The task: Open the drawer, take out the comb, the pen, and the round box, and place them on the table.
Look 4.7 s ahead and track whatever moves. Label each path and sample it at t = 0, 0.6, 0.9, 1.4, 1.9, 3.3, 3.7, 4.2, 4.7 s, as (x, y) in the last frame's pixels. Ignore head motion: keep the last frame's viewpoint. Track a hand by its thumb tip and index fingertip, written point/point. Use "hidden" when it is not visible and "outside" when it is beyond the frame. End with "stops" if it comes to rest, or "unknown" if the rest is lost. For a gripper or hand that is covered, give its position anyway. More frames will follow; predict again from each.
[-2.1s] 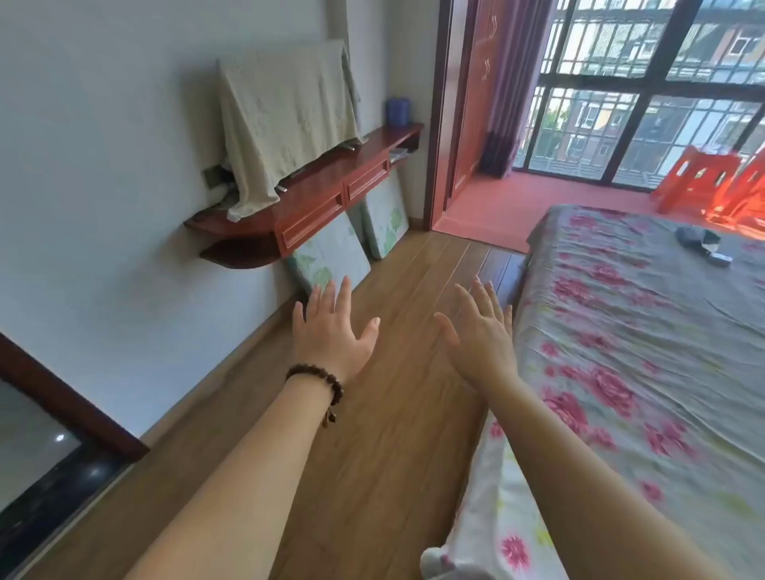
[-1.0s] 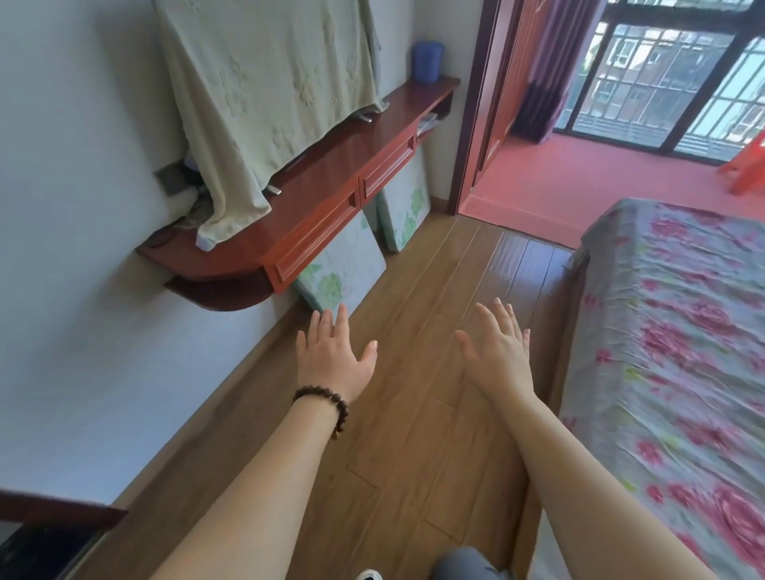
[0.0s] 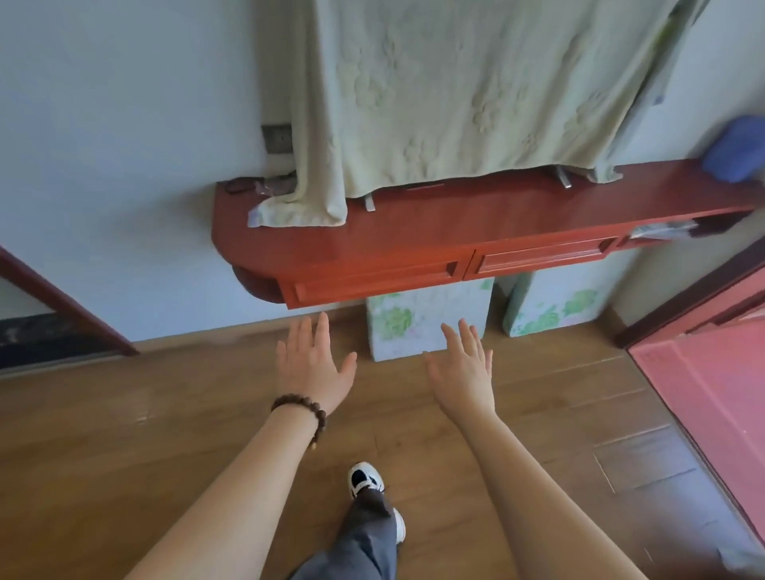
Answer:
red wooden drawer: (375, 280) (375, 280) (375, 280) (380, 281) (389, 297) (401, 324) stops
cream comb: hidden hidden hidden hidden (353, 337) (353, 337) (353, 337) (358, 334) (348, 311)
thin silver pen: hidden hidden hidden hidden (386, 333) (386, 333) (386, 333) (378, 324) (376, 305)
left hand: (352, 348)/(320, 311) (350, 302)/(321, 290) (342, 282)/(306, 295) (342, 270)/(304, 295) (351, 309)/(327, 336) (379, 352)/(356, 343) (365, 323)/(340, 313) (366, 342)/(340, 335) (355, 312)/(349, 315)
right hand: (428, 350)/(445, 321) (422, 289)/(430, 273) (432, 279)/(433, 284) (428, 282)/(428, 278) (448, 315)/(441, 316) (462, 349)/(454, 349) (398, 321)/(400, 322) (379, 336)/(387, 336) (381, 318)/(384, 319)

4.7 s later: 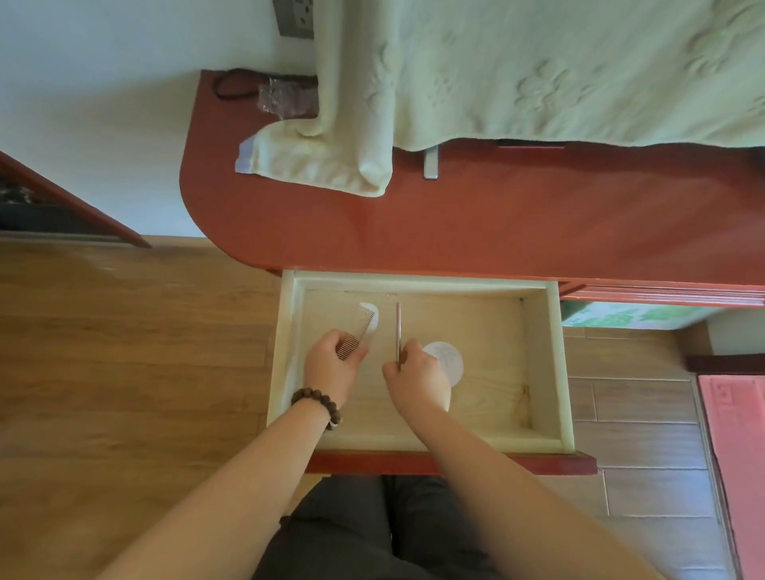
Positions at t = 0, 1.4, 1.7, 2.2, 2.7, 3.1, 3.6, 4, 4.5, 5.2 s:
red wooden drawer: (421, 373) (421, 373) (421, 373) (421, 373) (421, 373) (421, 373) (421, 373) (421, 373) (421, 373) (422, 321)
cream comb: (357, 332) (451, 204) stops
thin silver pen: (398, 337) (488, 207) stops
round white box: (442, 364) (442, 364) (442, 364) (440, 358) (537, 199) stops
left hand: (365, 343)/(357, 344) (451, 209)/(427, 207) (429, 245)/(396, 201) (431, 247)/(396, 203) (432, 245)/(395, 200) (430, 244)/(397, 198) (421, 254)/(392, 210) (422, 420)/(362, 365) (415, 524)/(354, 478) (397, 399)/(362, 343)
right hand: (399, 364)/(403, 365) (489, 211)/(500, 216) (446, 312)/(455, 297) (428, 373)/(437, 325) (523, 212)/(544, 168) (513, 207)/(541, 160) (520, 301)/(557, 248) (493, 433)/(522, 387) (489, 521)/(517, 467) (489, 398)/(507, 342)

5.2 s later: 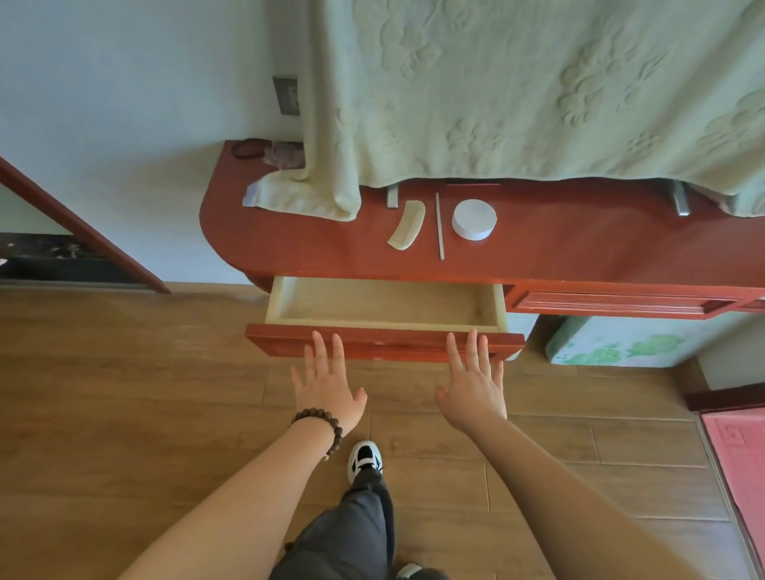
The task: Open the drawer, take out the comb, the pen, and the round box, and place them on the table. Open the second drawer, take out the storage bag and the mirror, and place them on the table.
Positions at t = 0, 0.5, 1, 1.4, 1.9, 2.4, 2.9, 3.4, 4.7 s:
red wooden drawer: (387, 319) (386, 306) (389, 298) (380, 298) stops
red wooden drawer: (622, 303) (622, 303) (622, 303) (622, 303) (622, 303) (622, 303) (622, 303) (618, 305) (689, 369)
left hand: (362, 382)/(332, 332) (368, 323)/(299, 304) (371, 309)/(306, 282) (376, 312)/(328, 282) (530, 303)/(504, 257) (657, 310)/(616, 268) (622, 284)/(579, 247) (615, 285)/(579, 248) (656, 437)/(614, 410)
right hand: (443, 381)/(455, 330) (432, 319)/(496, 313) (431, 297)/(489, 288) (450, 301)/(496, 282) (613, 313)/(650, 299) (736, 307)/(751, 287) (689, 309)/(687, 308) (669, 301)/(650, 305) (752, 438)/(712, 437)

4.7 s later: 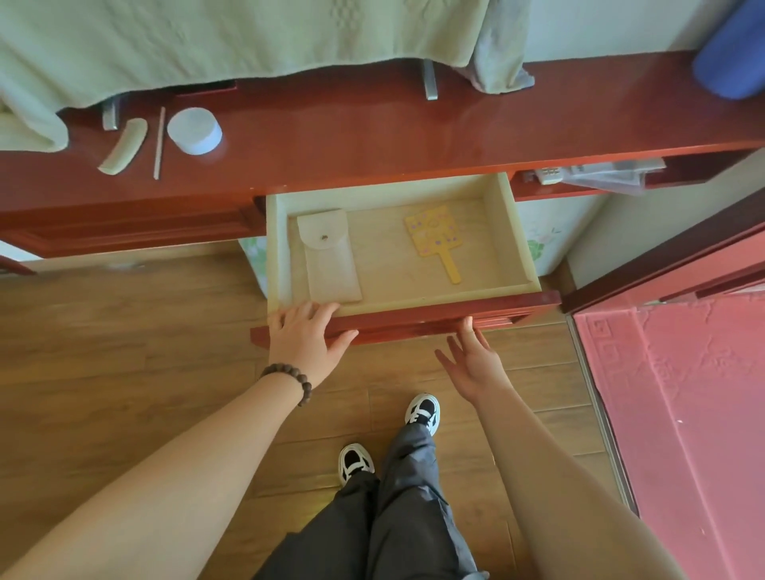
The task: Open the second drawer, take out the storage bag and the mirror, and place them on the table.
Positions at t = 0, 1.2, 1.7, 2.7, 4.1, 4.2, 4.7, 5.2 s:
cream storage pouch: (329, 256) (329, 252) (337, 252) (272, 134) (272, 142) stops
yellow hand mirror: (435, 237) (433, 240) (425, 228) (347, 112) (344, 122) stops
left hand: (355, 327)/(337, 309) (365, 278)/(300, 256) (363, 276)/(317, 257) (295, 156)/(246, 138) (364, 268)/(330, 248) (380, 299)/(344, 277) (390, 363)/(338, 318) (367, 326)/(339, 273)
right hand: (463, 315)/(463, 324) (443, 261)/(456, 257) (441, 244)/(446, 243) (366, 129)/(371, 131) (431, 245)/(439, 223) (450, 278)/(457, 251) (471, 359)/(482, 302) (469, 318)/(466, 260)

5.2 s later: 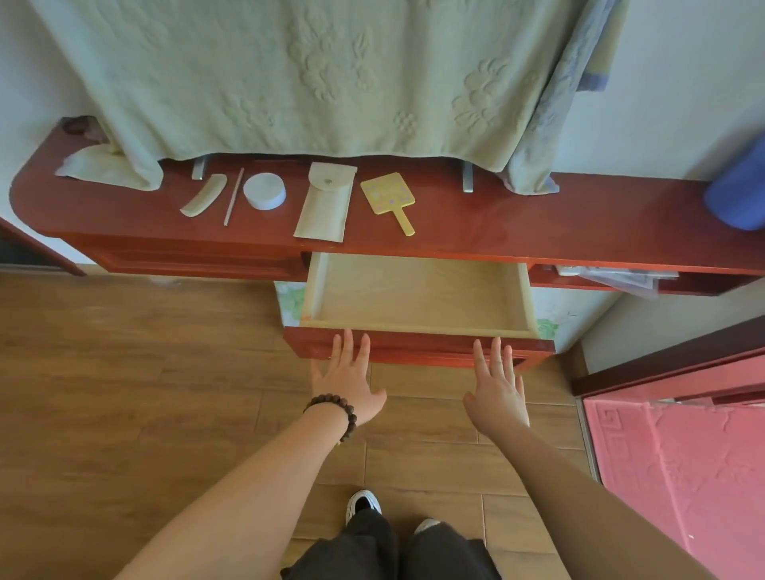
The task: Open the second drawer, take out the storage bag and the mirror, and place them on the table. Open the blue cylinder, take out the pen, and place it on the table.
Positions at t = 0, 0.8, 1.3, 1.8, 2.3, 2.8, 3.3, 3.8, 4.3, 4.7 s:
red wooden drawer: (418, 311) (423, 274) (421, 268) (409, 258) (424, 259) hidden hidden hidden hidden hidden
blue lid with yellow knob: hidden hidden hidden hidden outside outside outside outside (758, 126) (652, 208)
left hand: (383, 384)/(365, 331) (393, 307)/(341, 268) (404, 272)/(333, 265) (391, 284)/(348, 259) (523, 260)/(521, 228) (670, 228)/(662, 187) outside outside outside/(746, 113) (658, 202)/(650, 199)
right hand: (477, 392)/(482, 337) (461, 305)/(509, 272) (444, 268)/(507, 280) (450, 259)/(508, 265) (567, 263)/(630, 256) (737, 244)/outside outside outside outside outside

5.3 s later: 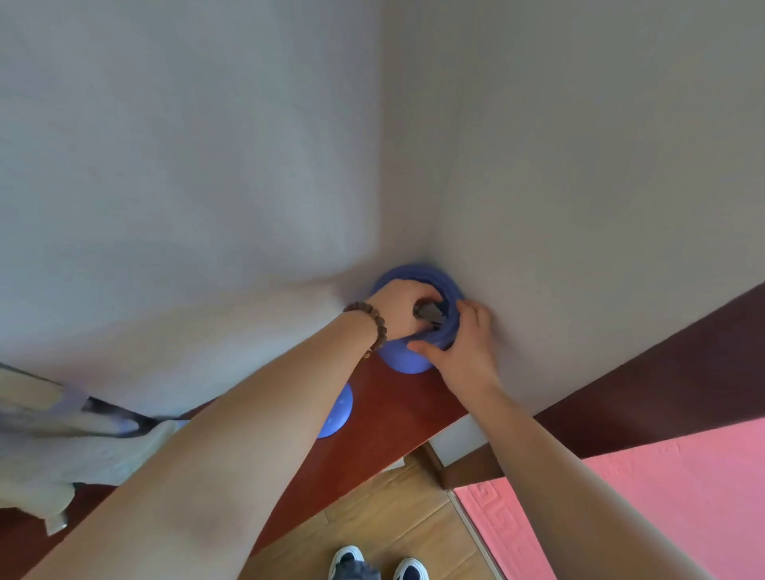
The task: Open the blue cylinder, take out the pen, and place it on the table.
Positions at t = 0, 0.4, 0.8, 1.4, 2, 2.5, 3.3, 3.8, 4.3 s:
blue lid with yellow knob: (335, 410) (335, 410) (335, 410) (335, 410) (335, 410) (335, 410) (324, 400) (339, 359) (420, 297)
black pen: (418, 313) (421, 307) (425, 301) (354, 309) (174, 486) (134, 513) (138, 524) stops
left hand: (429, 320)/(433, 311) (429, 320)/(426, 316) (420, 302)/(424, 297) (352, 292)/(344, 287) (173, 478)/(165, 470) (148, 508)/(126, 511) (325, 407)/(301, 373) (331, 361)/(323, 352) (421, 294)/(413, 283)

